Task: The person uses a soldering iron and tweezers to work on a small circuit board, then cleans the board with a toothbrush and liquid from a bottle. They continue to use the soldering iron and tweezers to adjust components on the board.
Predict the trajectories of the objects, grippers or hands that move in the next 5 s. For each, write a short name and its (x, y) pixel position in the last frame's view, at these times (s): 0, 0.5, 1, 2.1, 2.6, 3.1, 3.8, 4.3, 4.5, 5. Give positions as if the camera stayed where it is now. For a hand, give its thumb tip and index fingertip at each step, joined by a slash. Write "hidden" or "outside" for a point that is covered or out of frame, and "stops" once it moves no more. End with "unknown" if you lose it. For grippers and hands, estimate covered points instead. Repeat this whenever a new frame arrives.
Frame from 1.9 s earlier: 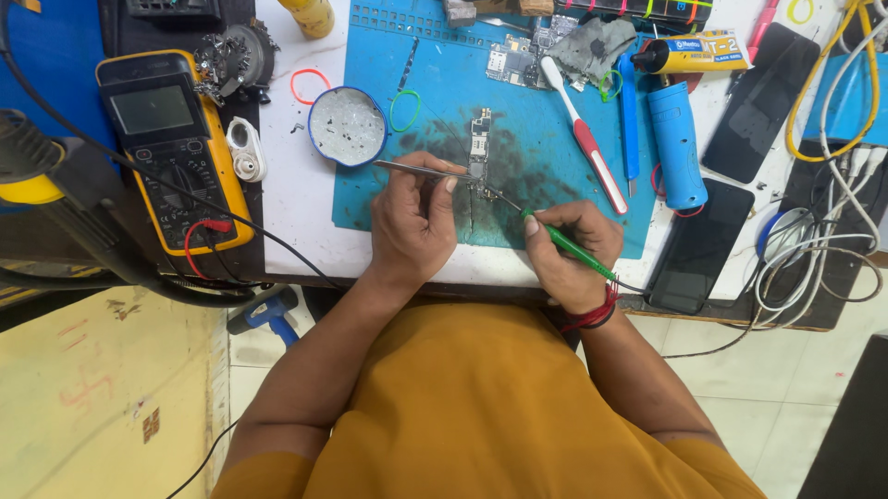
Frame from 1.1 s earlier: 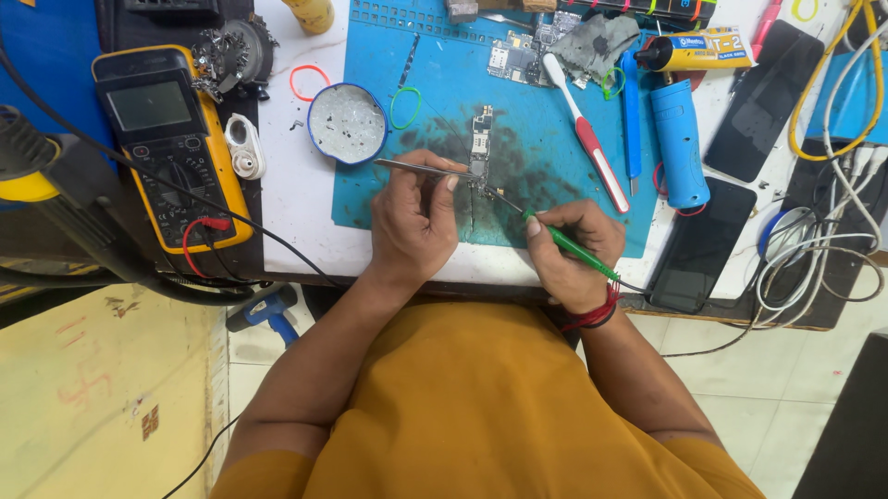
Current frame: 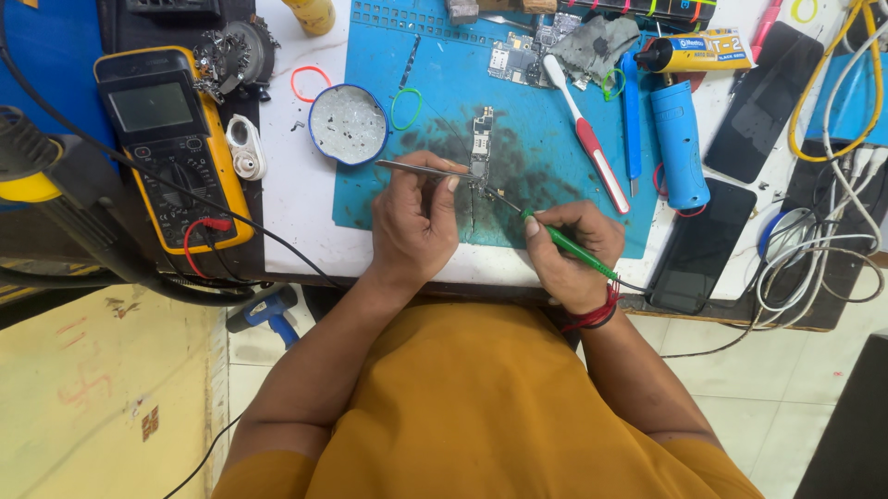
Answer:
green soldering iron: (554, 233) (553, 231) (569, 231) (584, 226) (564, 229) (563, 229) (573, 228) (527, 199) (526, 198) (584, 200)
small narrow circuit board: (481, 151) (481, 151) (481, 151) (477, 172) (473, 168) (473, 168) (473, 168) (466, 162) (501, 153) (499, 148)
right hand: (533, 219)/(544, 220) (532, 218)/(543, 220) (539, 212)/(543, 203) (562, 198)/(572, 176) (543, 215)/(557, 215) (542, 215)/(555, 216) (543, 208)/(547, 195) (507, 199)/(508, 177) (497, 197)/(503, 175) (560, 206)/(579, 169)

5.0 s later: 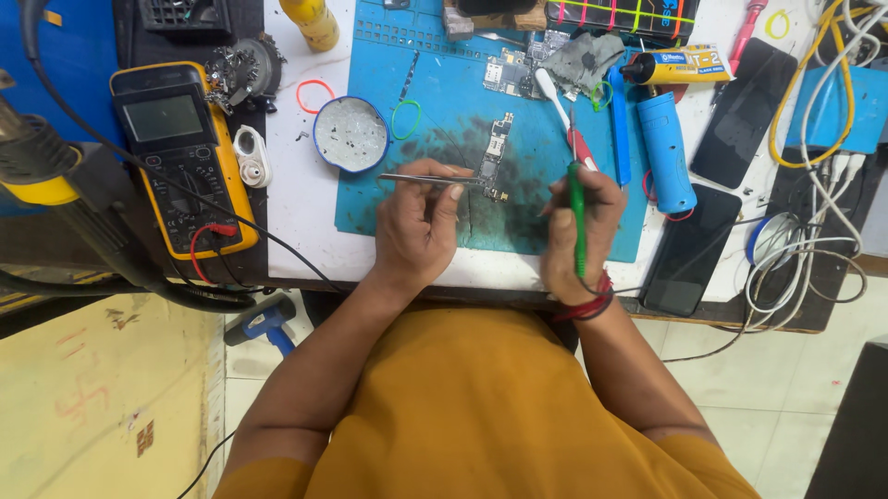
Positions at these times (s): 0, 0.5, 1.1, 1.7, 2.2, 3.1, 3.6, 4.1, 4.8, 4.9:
green soldering iron: (577, 201) (556, 229) stops
right hand: (554, 206)/(572, 171) (535, 214)/(547, 212) stops

